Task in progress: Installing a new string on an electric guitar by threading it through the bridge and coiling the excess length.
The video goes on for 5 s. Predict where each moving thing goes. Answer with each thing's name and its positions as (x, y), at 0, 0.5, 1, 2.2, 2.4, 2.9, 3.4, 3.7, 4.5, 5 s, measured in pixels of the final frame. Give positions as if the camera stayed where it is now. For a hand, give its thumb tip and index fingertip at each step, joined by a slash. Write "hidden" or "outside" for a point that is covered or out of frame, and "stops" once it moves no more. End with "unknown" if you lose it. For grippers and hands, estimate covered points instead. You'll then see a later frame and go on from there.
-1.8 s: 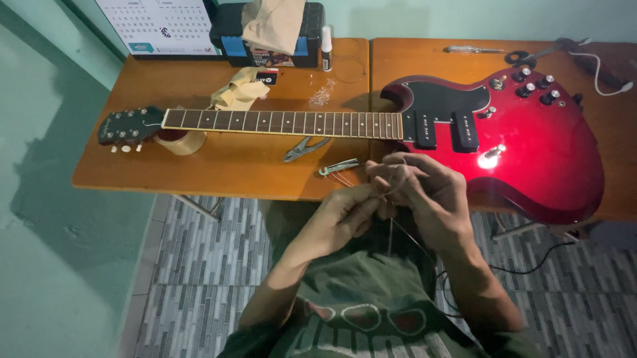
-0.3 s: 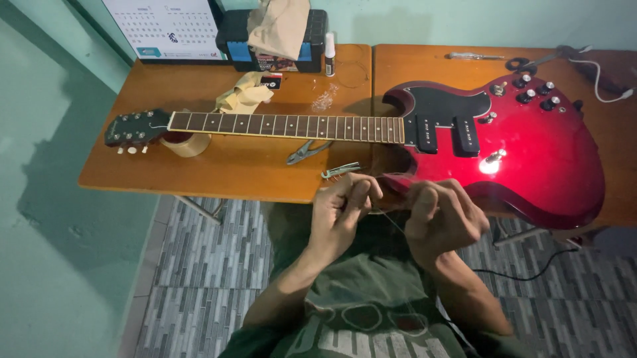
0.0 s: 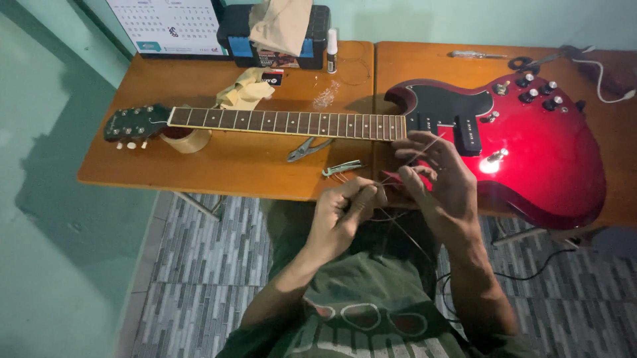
long loose guitar string: (394, 177) (377, 172) (382, 139) (363, 128) (379, 128) (373, 144) (390, 166) (380, 166) (372, 149) (391, 173)
left hand: (373, 187)/(387, 198) (365, 171)/(372, 191) (355, 167)/(356, 188) (338, 152)/(358, 175) (345, 149)/(365, 177) (354, 154)/(363, 185) (359, 176)/(359, 201) (340, 165)/(347, 183) (330, 157)/(347, 182) (372, 197)/(377, 219)
right hand: (404, 165)/(405, 134) (411, 185)/(403, 183) (436, 139)/(420, 142) (380, 171)/(380, 169) (376, 172)/(375, 165) (385, 189)/(391, 196) (507, 118)/(496, 127) (514, 182)/(503, 177) (415, 184)/(414, 167) (397, 186)/(402, 163)

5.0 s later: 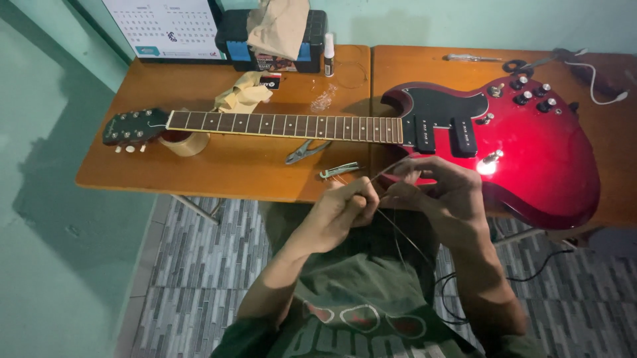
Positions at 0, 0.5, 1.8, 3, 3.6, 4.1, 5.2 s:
long loose guitar string: (388, 171) (384, 154) (386, 171) (355, 156) (362, 152) (383, 174) (369, 180)
left hand: (369, 195)/(375, 217) (355, 172)/(367, 205) (341, 174)/(340, 203) (319, 154)/(340, 171) (317, 153)/(338, 169) (357, 187)/(369, 207) (349, 168)/(343, 181)
right hand: (394, 185)/(398, 162) (395, 175)/(402, 164) (497, 159)/(502, 153) (392, 202)/(385, 174) (405, 211)/(390, 220) (374, 192)/(368, 157) (382, 173)/(396, 173)

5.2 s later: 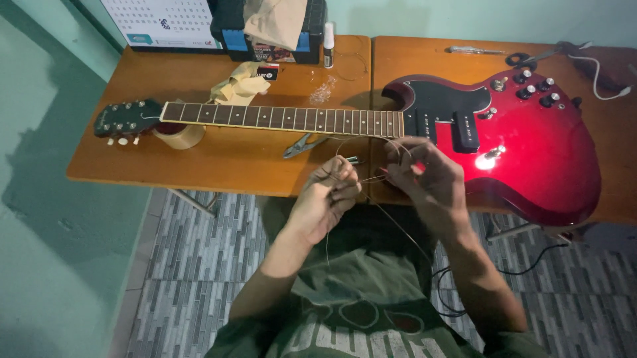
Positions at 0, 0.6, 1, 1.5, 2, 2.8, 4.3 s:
long loose guitar string: (370, 177) (382, 189) (380, 200) (379, 193) (340, 172) (350, 162) (324, 203)
left hand: (350, 165)/(344, 178) (352, 177)/(343, 189) (356, 185)/(348, 199) (332, 182)/(333, 194) (288, 163)/(292, 171) (279, 186)/(276, 197) (191, 159)/(180, 156)
right hand: (384, 170)/(397, 170) (430, 195)/(406, 179) (455, 190)/(439, 184) (476, 205)/(444, 183) (542, 202)/(518, 194) (414, 162)/(416, 191) (438, 205)/(428, 217)

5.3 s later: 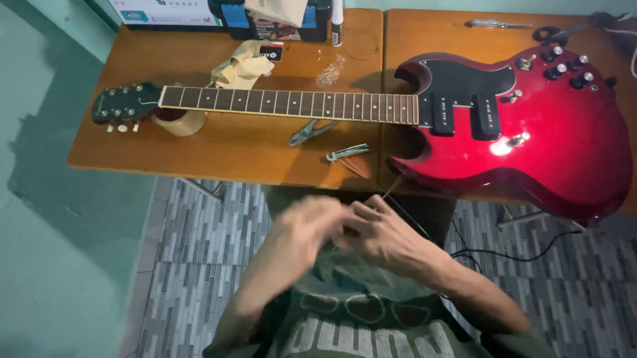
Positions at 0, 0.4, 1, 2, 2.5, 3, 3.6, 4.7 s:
long loose guitar string: (373, 202) (342, 184) (291, 151) (365, 199) (332, 149) (324, 144) (389, 194) (424, 206)
chrome guitar bridge: (347, 152) (347, 152) (347, 152) (424, 217) (437, 209) (431, 211) (409, 205) (376, 178)
left hand: (337, 229)/(352, 217) (351, 195)/(366, 205) (283, 161)/(301, 160) (368, 205)/(391, 206) (408, 180)/(423, 186) (398, 183)/(403, 192) (393, 192)/(397, 197) (386, 189)/(360, 206)
right hand: (345, 238)/(347, 242) (327, 246)/(335, 249) (316, 171)/(382, 137) (453, 241)/(403, 145) (489, 209)/(393, 174) (476, 210)/(384, 170) (389, 245)/(426, 155) (512, 209)/(516, 184)

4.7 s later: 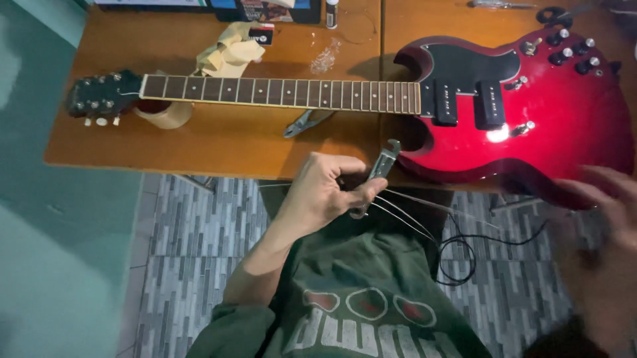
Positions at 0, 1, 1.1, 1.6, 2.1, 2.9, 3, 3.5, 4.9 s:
long loose guitar string: (428, 204) (405, 127) (432, 116) (434, 122) (417, 123) (380, 181) (381, 179) (383, 185) (371, 174)
chrome guitar bridge: (378, 175) (387, 122) (386, 120) (388, 118) (391, 119) (348, 124) (347, 123) (347, 145) (337, 80)
gray-handled pliers: (305, 123) (305, 123) (305, 123) (305, 123) (305, 123) (305, 123) (305, 123) (296, 122) (296, 87)
left hand: (389, 187)/(361, 204) (396, 134)/(391, 136) (395, 133)/(390, 133) (401, 129)/(396, 132) (412, 130)/(393, 138) (348, 136)/(341, 138) (348, 137)/(340, 136) (330, 129)/(328, 127) (344, 138)/(346, 146)
right hand: (517, 205)/(521, 179) (426, 109)/(430, 113) (473, 86)/(472, 95) (453, 100)/(460, 87) (418, 118)/(416, 113) (389, 189)/(388, 182) (388, 189)/(386, 182) (404, 188)/(404, 179) (380, 216)/(382, 223)

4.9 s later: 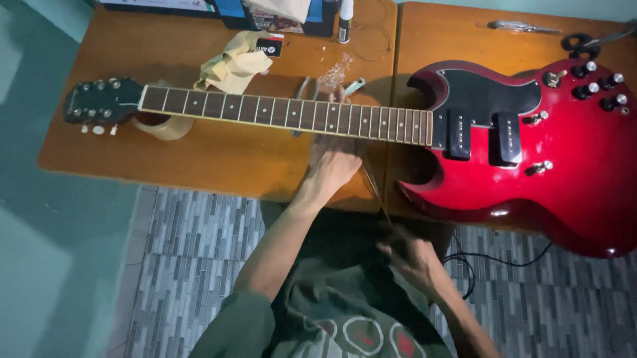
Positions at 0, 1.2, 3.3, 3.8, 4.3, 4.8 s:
long loose guitar string: (378, 197) (375, 166) stops
gray-handled pliers: (306, 97) (290, 116) (290, 116) (290, 116) hidden hidden
coiled spare guitar string: (370, 43) outside hidden hidden outside outside
left hand: (353, 158)/(354, 166) (377, 148)/(373, 145) (296, 192)/(310, 172) (269, 181)/(278, 184) outside outside
right hand: (386, 244)/(387, 251) (426, 11)/(427, 13) (479, 71)/(480, 55) (487, 49)/(472, 69) (510, 26)/(512, 33) (539, 19)/(543, 18)

